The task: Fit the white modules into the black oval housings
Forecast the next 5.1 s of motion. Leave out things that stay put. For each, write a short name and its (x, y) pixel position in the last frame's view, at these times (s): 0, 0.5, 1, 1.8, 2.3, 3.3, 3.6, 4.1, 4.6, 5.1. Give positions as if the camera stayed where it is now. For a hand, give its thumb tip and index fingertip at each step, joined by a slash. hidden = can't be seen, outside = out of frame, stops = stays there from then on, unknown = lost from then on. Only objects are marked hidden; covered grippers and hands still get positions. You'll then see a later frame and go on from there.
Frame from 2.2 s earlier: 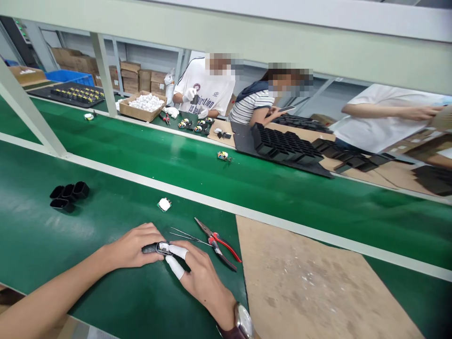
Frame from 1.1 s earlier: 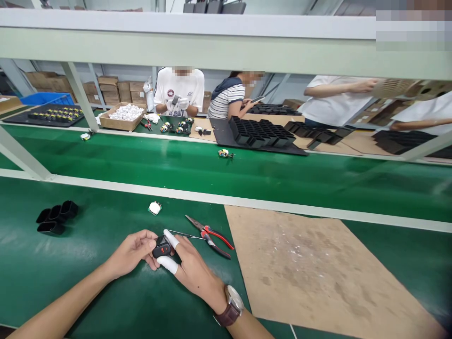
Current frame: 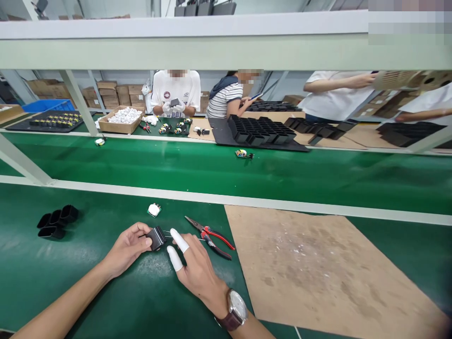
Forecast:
black oval housing with fitted module: (156, 238) (152, 219) (149, 177) (243, 193) stops
black oval housing: (52, 233) (52, 233) (52, 233) (52, 233) (52, 233) (52, 233) (52, 233) (38, 244) (116, 222) (129, 215)
metal tweezers: (185, 236) (179, 235) (186, 225) (182, 232) (178, 236) (187, 233) (186, 231) (199, 242) stops
left hand: (152, 239)/(151, 234) (138, 216)/(132, 209) (142, 177)/(137, 171) (163, 226)/(169, 220) (166, 230)/(168, 225) (143, 213)/(146, 218) (132, 213)/(130, 199) (51, 235)/(47, 236) (128, 222)/(123, 226) (154, 220)/(165, 207)
right hand: (175, 249)/(171, 229) (190, 244)/(179, 230) (199, 239)/(188, 229) (194, 239)/(186, 240) (182, 239)/(180, 242) (200, 239)/(188, 241) (192, 243)/(180, 240) (180, 255)/(165, 251) (173, 256)/(163, 251) (170, 255)/(165, 244)

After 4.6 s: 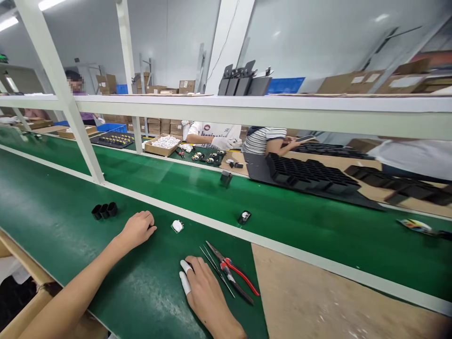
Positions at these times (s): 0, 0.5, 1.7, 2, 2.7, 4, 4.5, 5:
black oval housing: (146, 224) (158, 221) (157, 226) (162, 236) (173, 247) (175, 253) (172, 257) (172, 258)
white module: (177, 226) (180, 229) (184, 257) (186, 257) (186, 255) (182, 254) (178, 254) (178, 257)
left hand: (156, 227)/(152, 228) (178, 233)/(189, 224) (166, 233)/(168, 215) (167, 242)/(173, 224) (174, 254)/(181, 231) (176, 261)/(185, 237) stops
right hand: (190, 272)/(181, 264) (187, 270)/(184, 258) (186, 262)/(184, 242) (186, 267)/(189, 241) (192, 263)/(190, 242) (186, 264)/(185, 245) (183, 266)/(178, 250) (186, 265)/(179, 250)

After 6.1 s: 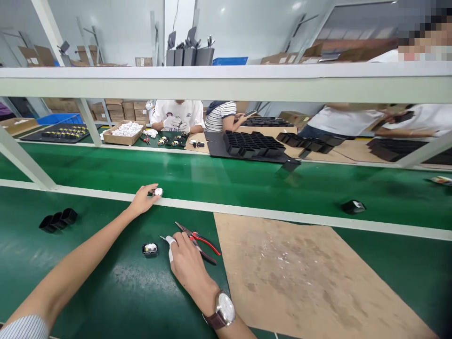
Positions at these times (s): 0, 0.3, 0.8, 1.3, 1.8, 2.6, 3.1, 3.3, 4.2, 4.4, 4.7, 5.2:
black oval housing: (150, 250) (150, 250) (146, 249) (147, 252) (145, 253) (145, 250) (141, 250) (142, 250) (132, 223) (133, 224) (141, 226) (135, 183)
white module: (150, 248) (150, 248) (150, 246) (149, 249) (148, 250) (148, 248) (144, 248) (145, 248) (143, 231) (143, 227) (142, 221) (135, 182)
white module: (157, 192) (153, 216) stops
metal tweezers: (171, 241) (166, 245) (165, 248) (167, 249) (166, 252) (176, 248) (176, 243) stops
left hand: (158, 197)/(158, 187) (153, 221)/(152, 208) (154, 255)/(152, 245) (153, 255)/(153, 247) (153, 255)/(156, 247) (152, 259)/(154, 245) (149, 256)/(156, 237) (148, 257)/(156, 238) (134, 218)/(134, 223) (136, 220)/(136, 223) (141, 226)/(139, 220) (137, 184)/(133, 180)
right hand: (178, 249)/(169, 243) (172, 251)/(164, 246) (173, 255)/(165, 253) (170, 253)/(166, 260) (166, 257)/(162, 263) (180, 253)/(171, 248) (155, 255)/(146, 244) (156, 256)/(150, 245) (169, 244)/(162, 238) (176, 245)/(168, 238) (169, 249)/(166, 246) (159, 267)/(159, 264)

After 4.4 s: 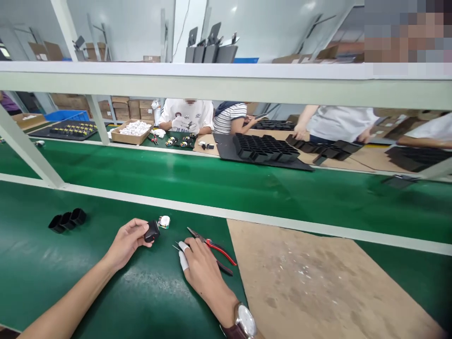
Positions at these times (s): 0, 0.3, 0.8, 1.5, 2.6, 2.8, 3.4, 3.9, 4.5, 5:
black oval housing: (150, 231) (166, 236) (151, 186) (224, 197) stops
black oval housing: (56, 224) (56, 224) (56, 224) hidden hidden hidden hidden (151, 241) stops
white module: (166, 236) (170, 231) (154, 185) (225, 194) stops
white module: (164, 221) (164, 221) (164, 221) (168, 234) (169, 246) (167, 246) (169, 248) stops
left hand: (151, 225)/(150, 228) (155, 231)/(152, 224) (149, 186)/(145, 181) (169, 239)/(172, 221) unknown
right hand: (191, 252)/(182, 244) (184, 257)/(180, 253) (173, 275)/(173, 273) (177, 257)/(180, 241) (180, 259)/(178, 244) (169, 262)/(172, 251) unknown

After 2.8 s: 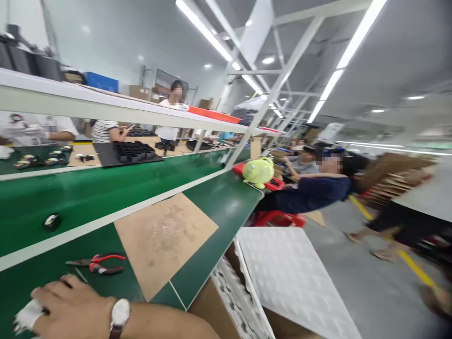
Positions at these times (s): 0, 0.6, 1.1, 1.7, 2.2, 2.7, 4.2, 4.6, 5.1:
white module: (25, 318) (30, 317) (34, 317) (26, 321) (23, 318) outside outside outside outside
metal tweezers: (81, 276) (81, 276) (81, 276) (81, 276) (81, 276) (81, 276) (81, 276) (81, 276) (64, 292)

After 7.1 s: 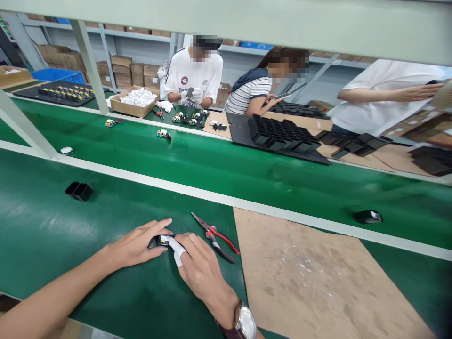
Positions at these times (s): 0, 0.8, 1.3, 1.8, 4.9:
metal tweezers: (177, 242) (180, 232) (177, 235) (174, 239) (174, 239)
right hand: (185, 250)/(175, 257) (193, 241)/(182, 236) unknown

